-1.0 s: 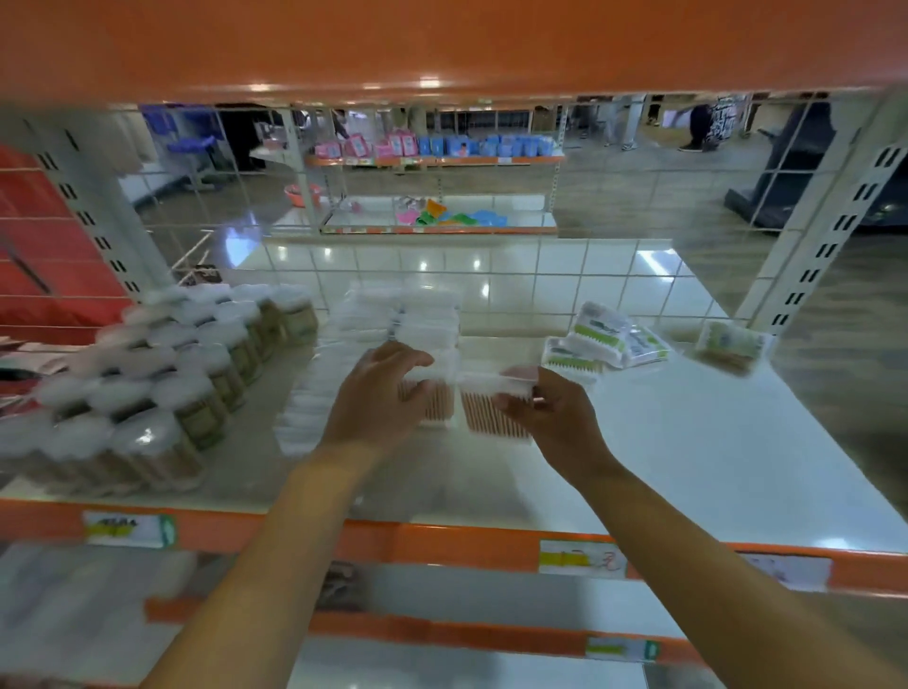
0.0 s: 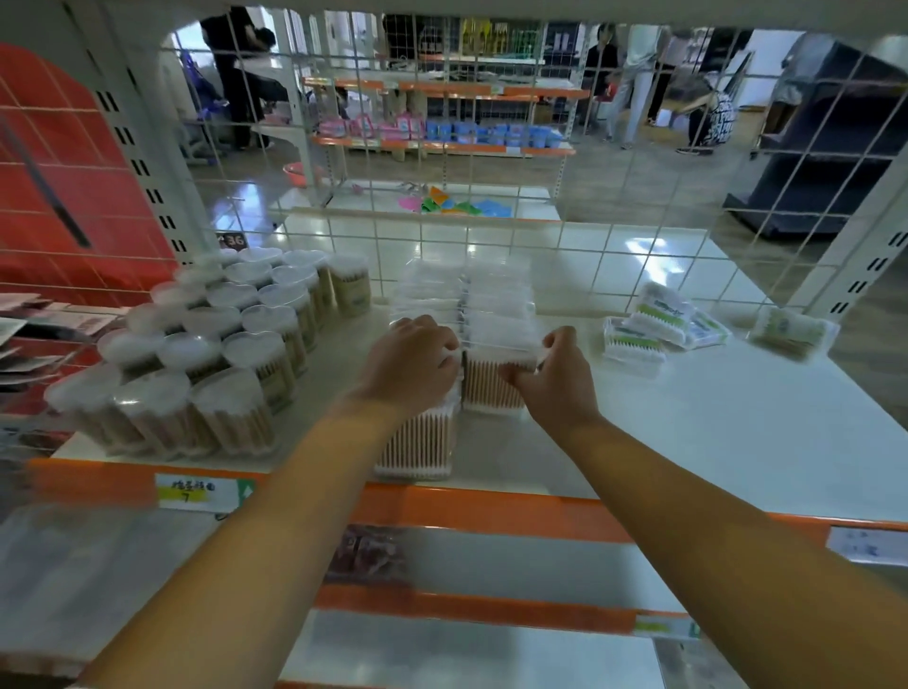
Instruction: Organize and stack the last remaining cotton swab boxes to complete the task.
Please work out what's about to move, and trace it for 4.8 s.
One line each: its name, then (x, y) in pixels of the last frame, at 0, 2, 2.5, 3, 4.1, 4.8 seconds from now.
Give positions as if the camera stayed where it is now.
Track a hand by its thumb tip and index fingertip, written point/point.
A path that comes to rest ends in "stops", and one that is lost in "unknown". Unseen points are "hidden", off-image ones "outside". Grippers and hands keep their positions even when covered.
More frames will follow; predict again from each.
left hand: (445, 343)/(443, 354) (468, 326)/(465, 348) (522, 326)/(528, 343) (630, 332)/(627, 336) (639, 292)/(627, 286) (663, 314)/(654, 304)

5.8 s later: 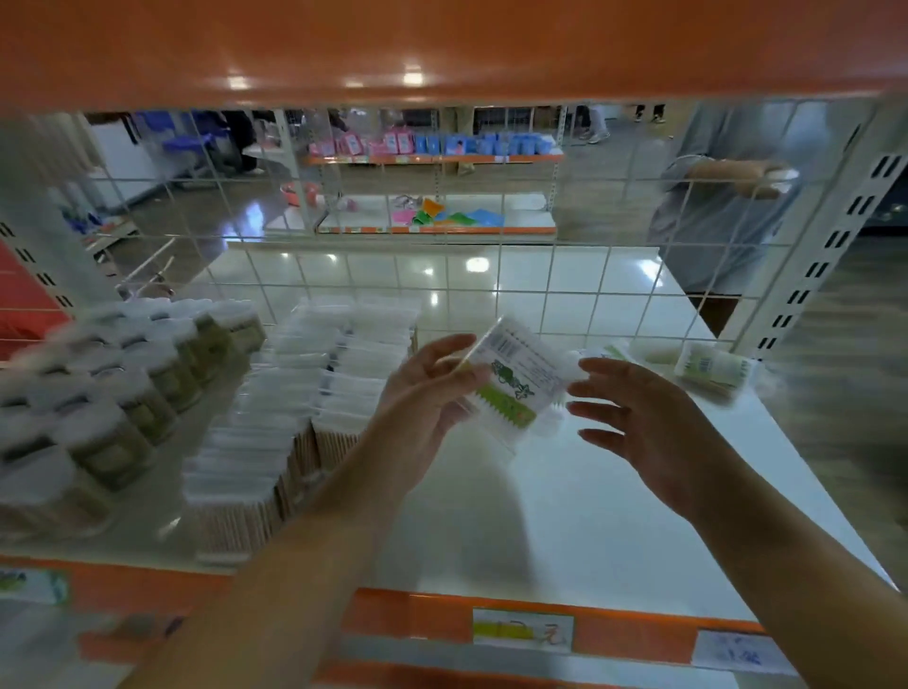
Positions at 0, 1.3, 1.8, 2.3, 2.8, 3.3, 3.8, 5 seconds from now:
green-label cotton swab packet: (511, 379) (443, 359) (434, 369) (402, 401) (410, 480) (340, 447) (343, 462) hidden
left hand: (493, 378)/(487, 346) (417, 389)/(430, 362) (400, 405)/(422, 379) (390, 443)/(397, 405) (368, 507)/(362, 466) (280, 455)/(283, 388) (276, 462)/(293, 411) (377, 458)/(389, 393)
right hand: (590, 375)/(576, 363) (470, 379)/(454, 364) (463, 398)/(448, 380) (447, 406)/(445, 388) (396, 493)/(398, 470) (341, 445)/(364, 374) (356, 480)/(346, 442) (417, 473)/(410, 418)

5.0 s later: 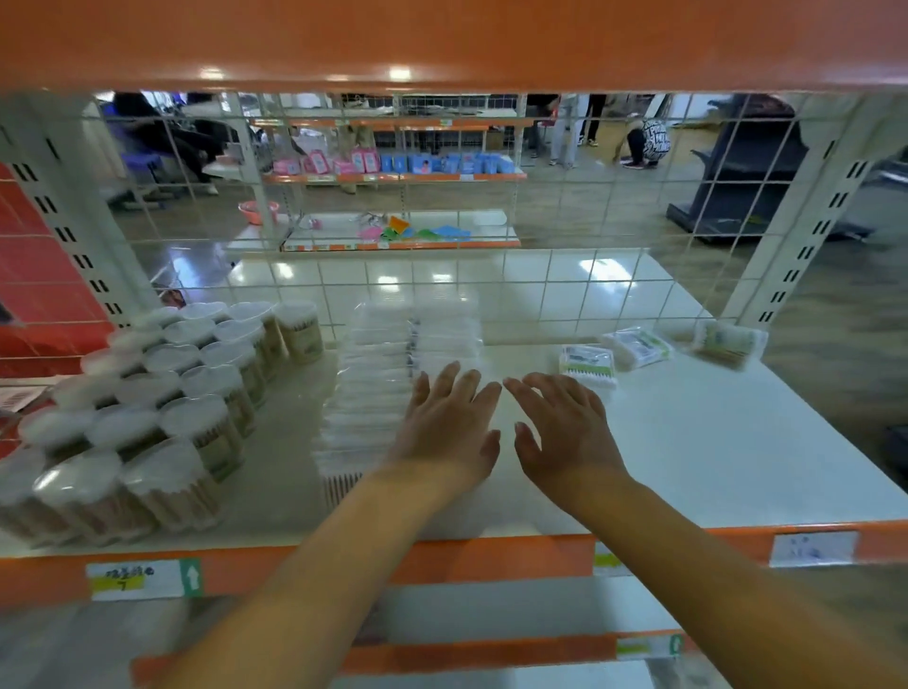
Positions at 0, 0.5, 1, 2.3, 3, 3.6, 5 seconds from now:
round cotton swab tub: (729, 342) (729, 342) (729, 342) (735, 341) (768, 366) (636, 314) (253, 334)
left hand: (500, 419)/(497, 364) (614, 408)/(611, 355) (710, 399)/(701, 354) (677, 372)/(668, 352) (730, 388)/(694, 336) (633, 362)/(610, 320) (253, 368)/(264, 334)
right hand: (521, 436)/(511, 387) (625, 441)/(616, 389) (735, 429)/(718, 385) (722, 355)/(733, 333) (763, 396)/(760, 326) (638, 328)/(642, 284) (265, 338)/(292, 287)

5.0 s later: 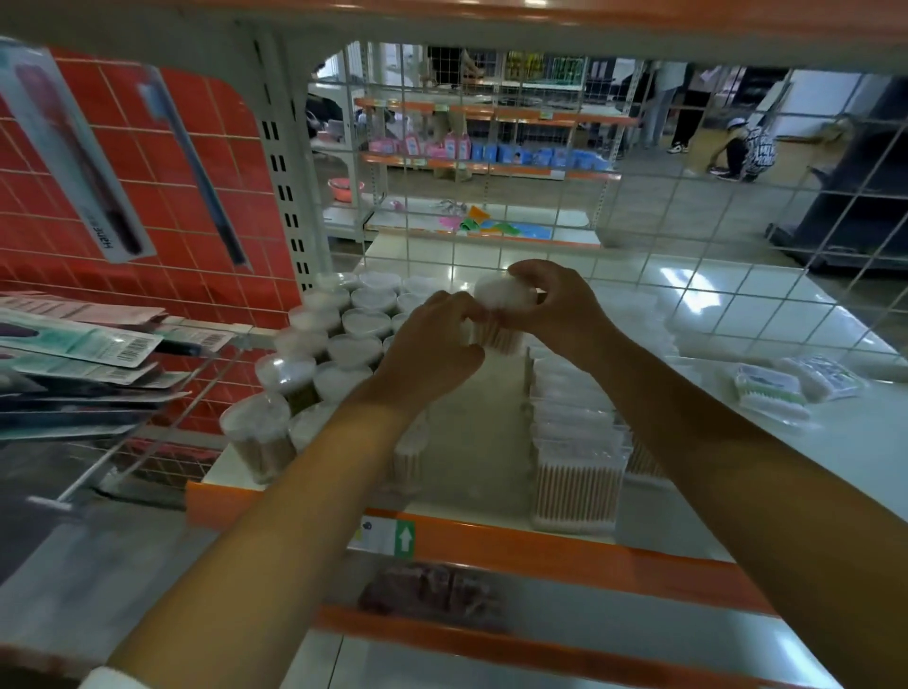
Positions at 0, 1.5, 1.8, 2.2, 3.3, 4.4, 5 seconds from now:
round cotton swab tub: (501, 311) (454, 328) (460, 327) (466, 327) (481, 329) stops
left hand: (473, 343)/(482, 311) (429, 317)/(431, 290) (453, 316)/(451, 282) (524, 321)/(529, 280) (829, 363)/(824, 325) (817, 387)/(802, 373) (807, 381)/(795, 368)
right hand: (486, 316)/(507, 268) (472, 325)/(469, 319) (469, 318)/(476, 299) (541, 314)/(546, 291) (832, 366)/(813, 341) (901, 383)/(888, 383) (840, 369)/(857, 386)

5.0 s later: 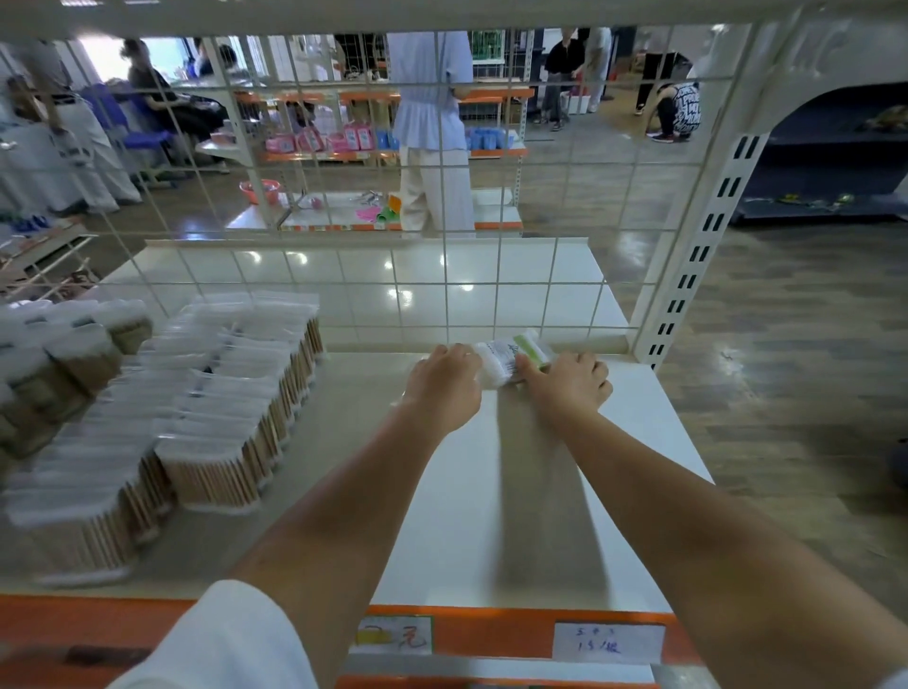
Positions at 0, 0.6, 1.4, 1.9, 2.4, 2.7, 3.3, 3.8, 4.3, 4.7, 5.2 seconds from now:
green-label cotton swab packet: (512, 357) (524, 365) (518, 384) (514, 401) (530, 393) (550, 390) (533, 428) (431, 458) (257, 490) (189, 492) (171, 507)
left hand: (467, 371)/(474, 355) (460, 373)/(463, 353) (502, 405)/(503, 379) (501, 426)/(507, 404) (533, 431)/(523, 404) (541, 443)/(545, 420) (529, 432)/(515, 375) (430, 475)/(418, 412) (241, 464)/(266, 432) (179, 460)/(204, 425) (168, 460)/(186, 427)
right hand: (522, 351)/(561, 364) (530, 365)/(546, 357) (535, 362)/(575, 316) (540, 380)/(576, 347) (518, 416)/(537, 375) (541, 415)/(547, 379) (539, 431)/(535, 407) (436, 466)/(431, 426) (267, 506)/(255, 469) (254, 523)/(284, 484) (230, 536)/(268, 508)

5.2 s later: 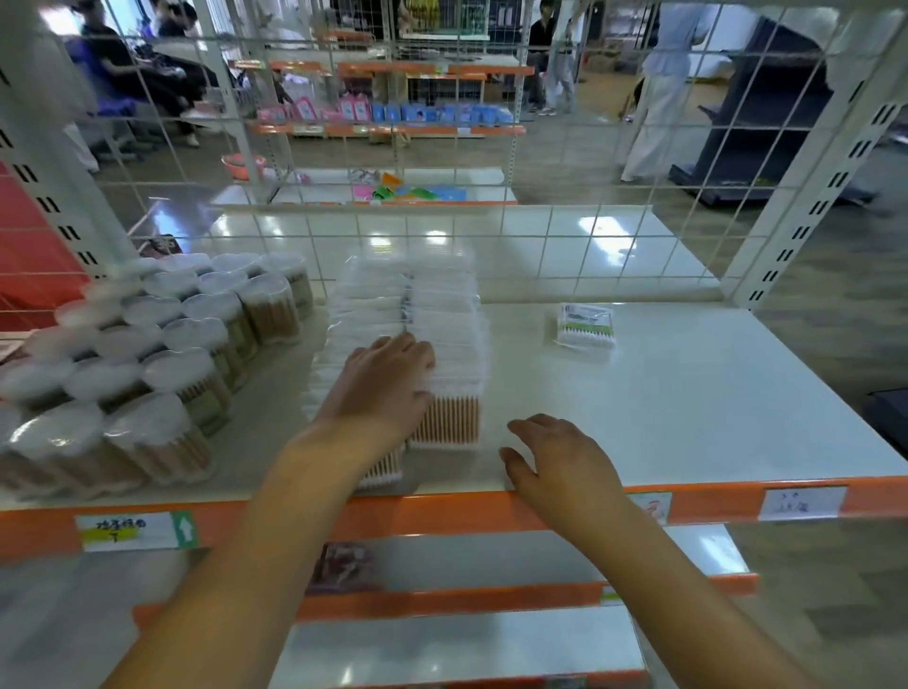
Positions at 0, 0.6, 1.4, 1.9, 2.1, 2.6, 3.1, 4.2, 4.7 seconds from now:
green-label cotton swab packet: (585, 327) (585, 327) (585, 327) (585, 327) (589, 320) (572, 323) (589, 326) (669, 339) (677, 335)
left hand: (437, 377)/(437, 350) (438, 376)/(457, 342) (633, 373)/(627, 351) (618, 325)/(606, 304) (586, 327)/(573, 309) (566, 328)/(554, 314) (577, 346)/(557, 317) (714, 328)/(678, 270) (679, 339)/(685, 298)
right hand: (500, 436)/(503, 421) (491, 436)/(484, 409) (642, 383)/(628, 357) (635, 329)/(613, 320) (622, 321)/(607, 311) (588, 337)/(599, 315) (617, 343)/(619, 302) (713, 331)/(721, 277) (707, 334)/(718, 302)

